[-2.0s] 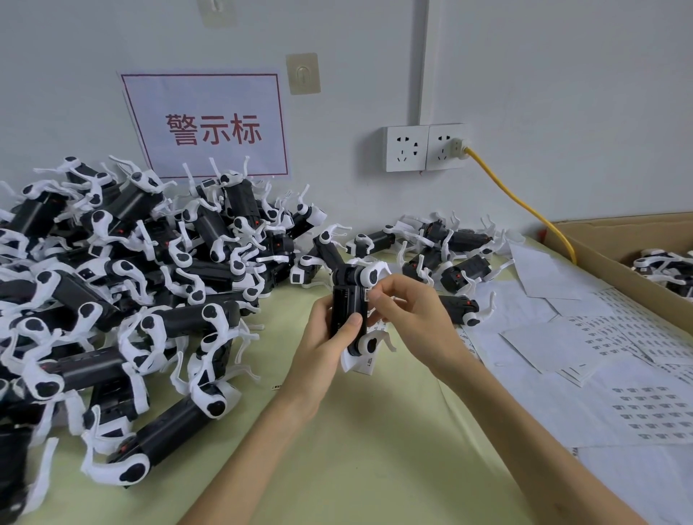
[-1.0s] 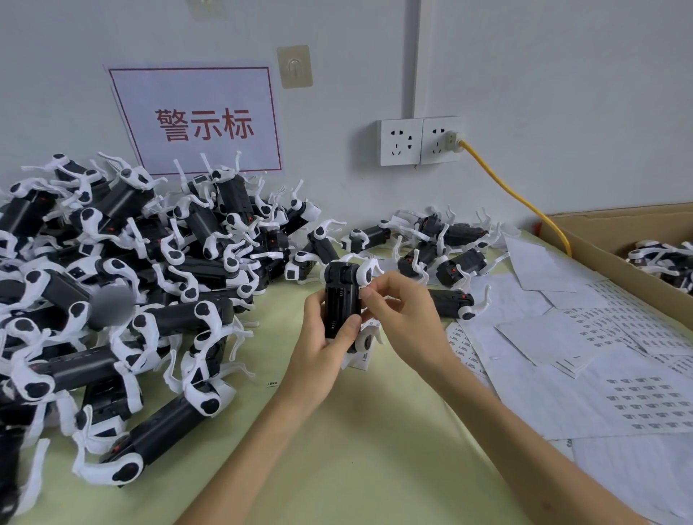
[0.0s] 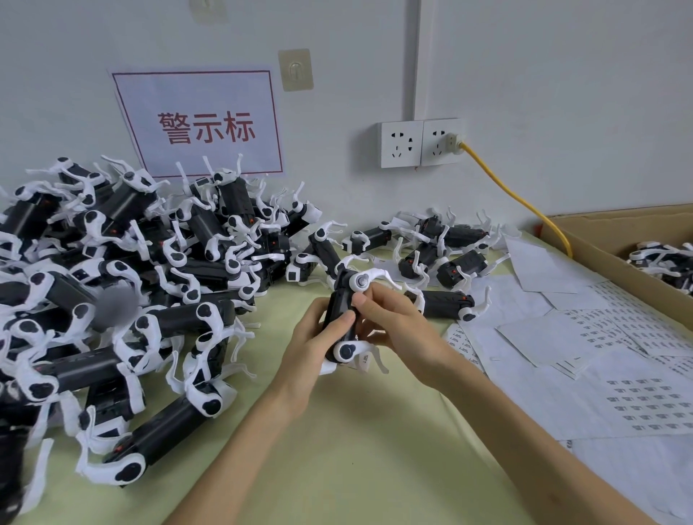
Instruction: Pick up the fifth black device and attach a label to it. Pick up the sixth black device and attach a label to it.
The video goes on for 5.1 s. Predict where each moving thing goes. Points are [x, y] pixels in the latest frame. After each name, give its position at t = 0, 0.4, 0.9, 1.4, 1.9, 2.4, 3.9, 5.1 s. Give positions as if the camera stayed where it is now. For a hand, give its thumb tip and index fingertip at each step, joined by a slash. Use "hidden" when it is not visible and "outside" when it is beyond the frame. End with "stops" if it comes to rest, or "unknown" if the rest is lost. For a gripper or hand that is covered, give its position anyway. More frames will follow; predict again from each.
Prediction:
black robot dog toy with white legs: [342, 315] [343, 315] [342, 317] [341, 314] [343, 318] [354, 332] hidden hidden
black robot dog toy with white legs: [325, 251] [325, 251] [325, 251] [325, 251] [325, 251] [325, 251] [325, 251] [336, 279]
white label sticker sheet: [361, 355] [361, 357] [358, 357] [359, 353] [363, 332] [355, 309] [346, 338] [346, 338]
left hand: [353, 313]/[353, 311] [351, 311]/[355, 310] [353, 314]/[357, 319] [349, 310]/[358, 313] [349, 306]/[363, 327] [324, 300]/[360, 321] [343, 330]/[344, 319] [352, 320]/[315, 268]
right hand: [352, 298]/[359, 317] [355, 299]/[361, 320] [355, 301]/[361, 322] [353, 299]/[364, 325] [359, 298]/[370, 312] [379, 323]/[366, 296] [331, 290]/[342, 232] [362, 283]/[341, 278]

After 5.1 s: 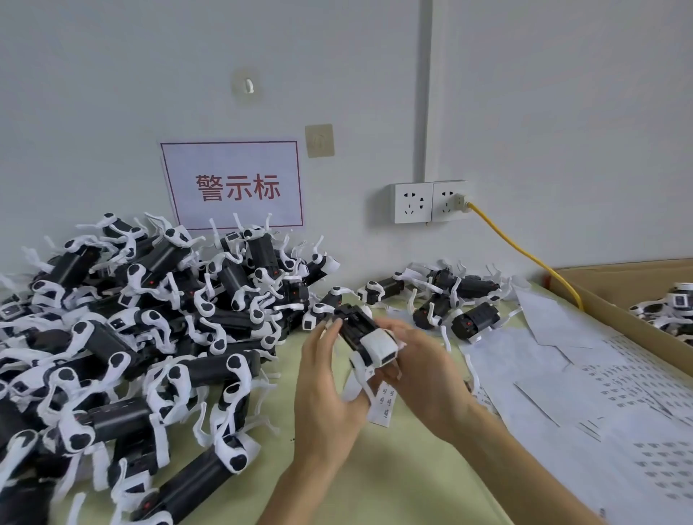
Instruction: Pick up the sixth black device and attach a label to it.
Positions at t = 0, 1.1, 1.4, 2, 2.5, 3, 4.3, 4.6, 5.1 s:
black robot dog toy with white legs: [361, 333] [353, 357] [370, 342] [350, 351] [318, 353] [323, 354] [337, 367] [343, 368] [348, 372]
white label sticker sheet: [382, 401] [382, 401] [382, 401] [382, 401] [382, 401] [378, 381] [381, 342] [396, 389] [397, 405]
left hand: [375, 374]/[339, 322] [316, 350]/[343, 359] [356, 343]/[378, 340] [341, 336]/[367, 335] [306, 331]/[334, 340] [321, 337]/[338, 333] [338, 345]/[357, 353] [343, 345]/[368, 347] [352, 349]/[368, 353]
right hand: [386, 339]/[363, 331] [365, 363]/[355, 355] [394, 330]/[362, 349] [361, 364]/[348, 327] [358, 372]/[336, 353] [373, 393]/[385, 350] [382, 365]/[384, 336] [383, 354]/[384, 345] [379, 364]/[380, 357]

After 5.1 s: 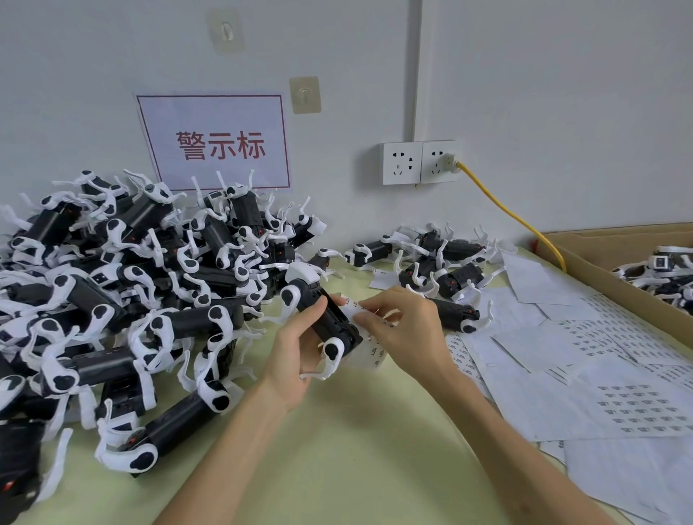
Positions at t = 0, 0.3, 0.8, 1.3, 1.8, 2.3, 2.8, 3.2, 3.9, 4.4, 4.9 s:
black robot dog toy with white legs: [326, 318] [326, 318] [326, 318] [323, 316] [330, 321] [331, 322] [330, 321] [314, 314] [320, 314] [336, 324] [343, 328]
white label sticker sheet: [365, 338] [367, 345] [367, 342] [368, 337] [375, 342] [376, 336] [374, 335] [353, 326] [361, 318] [371, 343] [375, 347]
left hand: [330, 296]/[347, 302] [331, 297]/[350, 305] [327, 295]/[353, 306] [322, 295]/[346, 301] [332, 301]/[352, 315] [331, 303]/[353, 313] [329, 302]/[351, 312] [308, 293]/[324, 298] [311, 293]/[328, 302] [341, 306]/[353, 308] [353, 316]/[365, 313]
right hand: [359, 315]/[360, 309] [364, 314]/[362, 315] [372, 310]/[364, 318] [373, 304]/[362, 306] [373, 303]/[370, 310] [377, 298]/[373, 304] [370, 307]/[365, 306] [362, 318]/[351, 295] [357, 316]/[357, 299] [357, 309]/[363, 307] [363, 308]/[359, 314]

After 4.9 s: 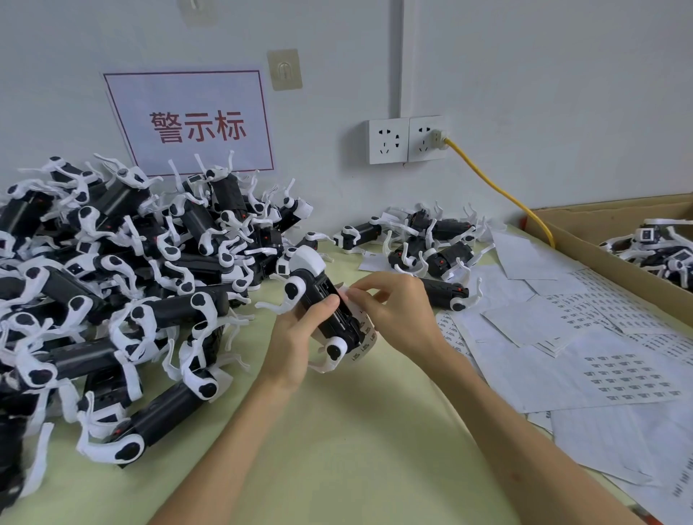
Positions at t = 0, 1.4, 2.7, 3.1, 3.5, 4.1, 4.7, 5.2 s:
black robot dog toy with white legs: [329, 310] [317, 305] [318, 303] [296, 301] [299, 294] [307, 299] stops
white label sticker sheet: [361, 327] [347, 318] [343, 315] [341, 298] [336, 308] [342, 298] [350, 300] [346, 296]
left hand: [339, 297]/[352, 294] [315, 286]/[337, 294] [320, 285]/[338, 291] [302, 277]/[311, 281] [306, 279]/[315, 275] [306, 278]/[325, 291] [300, 274]/[325, 289] [306, 275]/[327, 292]
right hand: [351, 289]/[347, 296] [352, 291]/[352, 296] [363, 288]/[359, 295] [375, 278]/[366, 278] [373, 283]/[361, 275] [364, 284]/[352, 279] [362, 285]/[357, 288] [365, 283]/[357, 289]

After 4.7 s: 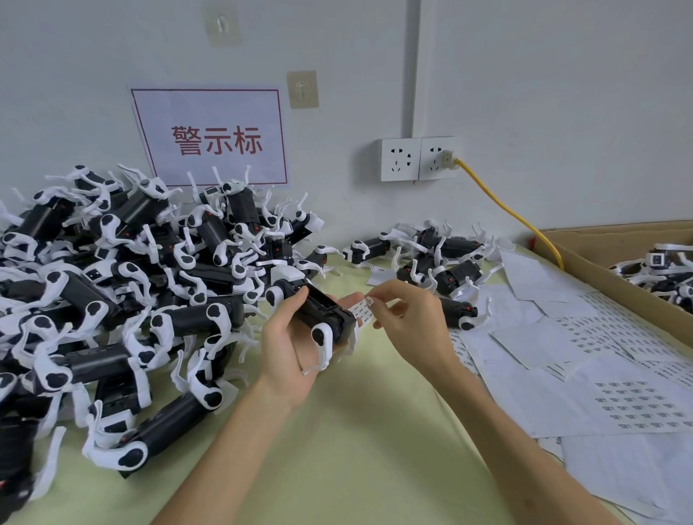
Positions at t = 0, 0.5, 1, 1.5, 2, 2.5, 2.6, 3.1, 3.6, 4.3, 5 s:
black robot dog toy with white legs: [318, 310] [320, 313] [318, 312] [317, 312] [321, 311] [313, 301] [312, 302] [342, 278] [350, 325] [337, 312] [341, 313]
white label sticker sheet: [361, 315] [356, 311] [356, 316] [355, 324] [358, 324] [330, 347] [330, 347] [348, 325] [358, 352] [362, 322] [364, 322]
left hand: [313, 288]/[336, 304] [319, 290]/[338, 307] [314, 286]/[340, 315] [308, 287]/[341, 297] [313, 289]/[338, 304] [306, 278]/[333, 283] [303, 276]/[331, 276] [343, 309]/[360, 294] [349, 299]/[381, 318] [331, 291]/[355, 291] [338, 296]/[353, 290]
right hand: [372, 301]/[367, 304] [375, 299]/[368, 304] [373, 300]/[367, 306] [374, 297]/[364, 308] [369, 299]/[368, 308] [331, 321]/[353, 268] [329, 328]/[350, 269] [378, 283]/[392, 262] [372, 283]/[378, 267] [357, 297]/[357, 306] [361, 295]/[361, 306]

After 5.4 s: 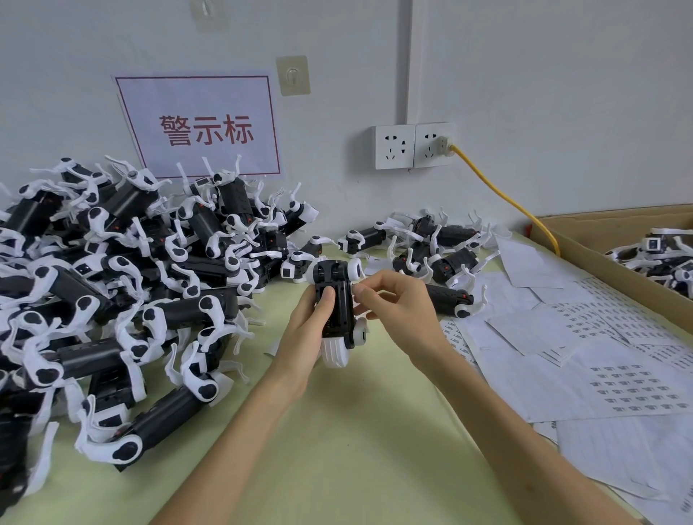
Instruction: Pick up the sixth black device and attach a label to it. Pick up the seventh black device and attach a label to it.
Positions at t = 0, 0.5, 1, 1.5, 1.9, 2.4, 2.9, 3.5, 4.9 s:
black robot dog toy with white legs: [336, 303] [336, 304] [336, 304] [331, 305] [330, 308] [333, 308] [333, 306] [343, 318] hidden
white label sticker sheet: [360, 312] [359, 313] [360, 314] hidden hidden hidden [355, 306] hidden [337, 315]
black robot dog toy with white legs: [446, 300] [446, 300] [446, 300] [446, 300] [446, 300] [446, 300] [446, 300] [446, 300] [424, 296]
left hand: [332, 287]/[348, 280] [331, 286]/[349, 283] [335, 281]/[351, 279] [325, 281]/[358, 285] [325, 282]/[358, 293] [328, 283]/[360, 288] [328, 280]/[362, 287] [345, 299]/[374, 316] [328, 335]/[299, 319]
right hand: [356, 285]/[356, 298] [355, 287]/[356, 298] [350, 290]/[363, 302] [342, 289]/[350, 302] [345, 291]/[354, 306] [340, 295]/[355, 310] [359, 277]/[363, 277] [375, 297]/[354, 271] [424, 263]/[414, 258]

